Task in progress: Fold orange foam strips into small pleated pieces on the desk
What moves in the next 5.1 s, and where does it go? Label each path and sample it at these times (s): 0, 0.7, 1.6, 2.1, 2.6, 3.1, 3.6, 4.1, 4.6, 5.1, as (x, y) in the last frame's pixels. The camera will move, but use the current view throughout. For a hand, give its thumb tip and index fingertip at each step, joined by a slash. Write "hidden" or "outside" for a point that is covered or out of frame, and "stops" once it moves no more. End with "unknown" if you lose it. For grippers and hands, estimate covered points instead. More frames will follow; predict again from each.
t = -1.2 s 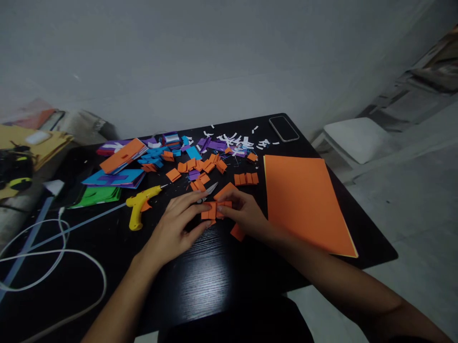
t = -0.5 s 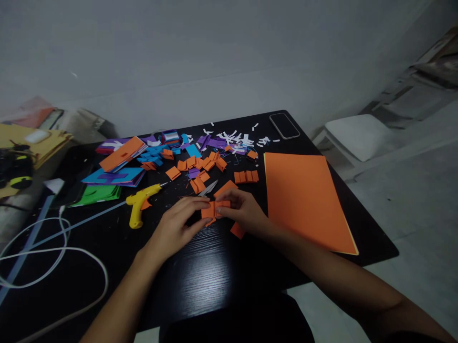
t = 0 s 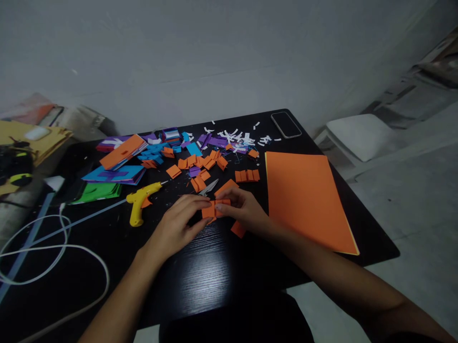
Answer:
left hand: (208, 218)/(213, 207) (212, 211)/(211, 210) (211, 209)/(211, 211) (213, 209)/(213, 213) (213, 209)/(212, 215) (214, 210)/(212, 211) (212, 208)/(211, 208) (213, 210)/(209, 216) (212, 210)/(208, 219) (213, 211)/(208, 222)
right hand: (215, 210)/(217, 200) (213, 214)/(220, 204) (213, 215)/(218, 208) (213, 213)/(218, 209) (212, 215)/(218, 211) (211, 227)/(218, 223) (213, 213)/(218, 212) (213, 211)/(219, 213) (214, 209)/(220, 212) (215, 211)/(217, 206)

